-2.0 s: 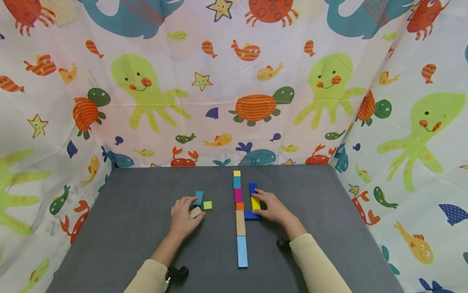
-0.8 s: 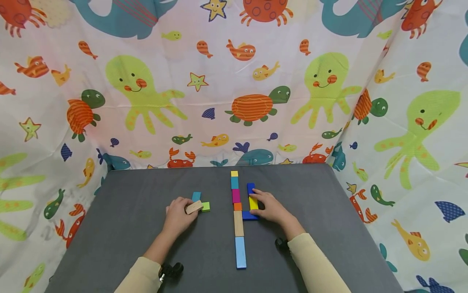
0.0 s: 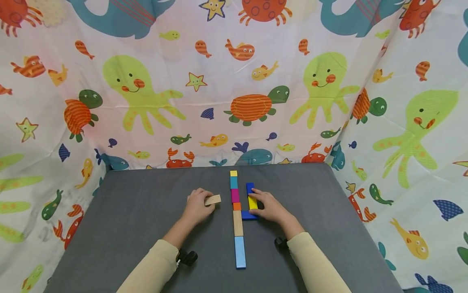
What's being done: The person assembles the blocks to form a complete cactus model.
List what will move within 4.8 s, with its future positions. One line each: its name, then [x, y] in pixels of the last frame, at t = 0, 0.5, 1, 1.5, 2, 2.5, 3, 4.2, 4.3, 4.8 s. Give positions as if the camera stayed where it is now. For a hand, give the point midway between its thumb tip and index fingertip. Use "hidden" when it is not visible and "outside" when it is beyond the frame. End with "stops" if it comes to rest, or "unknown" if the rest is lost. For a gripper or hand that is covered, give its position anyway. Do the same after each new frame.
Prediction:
short natural wood block: [213, 200] [220, 199] [224, 200] stops
left hand: [216, 200] [223, 198] [227, 200] [228, 200] [227, 197] [218, 193] [206, 192] [198, 197] [198, 196] [197, 192]

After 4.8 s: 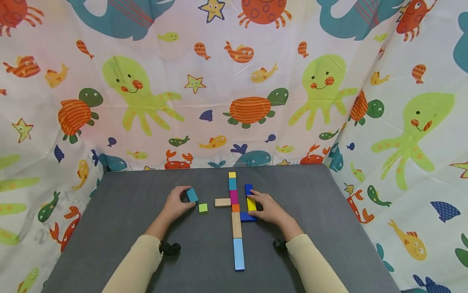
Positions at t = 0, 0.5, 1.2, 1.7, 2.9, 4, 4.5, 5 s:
teal rectangular block: [192, 195] [197, 191] [204, 190] [211, 188] [217, 190] stops
left hand: [195, 193] [200, 190] [207, 188] [214, 186] [220, 189] [220, 190] [211, 189] [206, 198]

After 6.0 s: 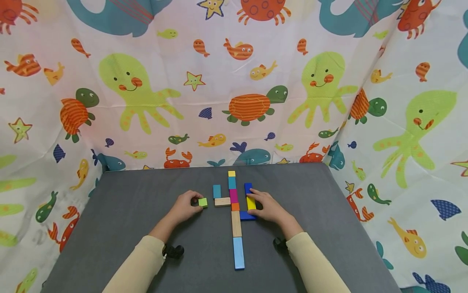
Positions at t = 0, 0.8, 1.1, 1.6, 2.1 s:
lime green cube: [203, 203] [208, 187] [208, 182] [213, 180] [217, 180]
left hand: [205, 202] [210, 187] [211, 183] [215, 179] [219, 179]

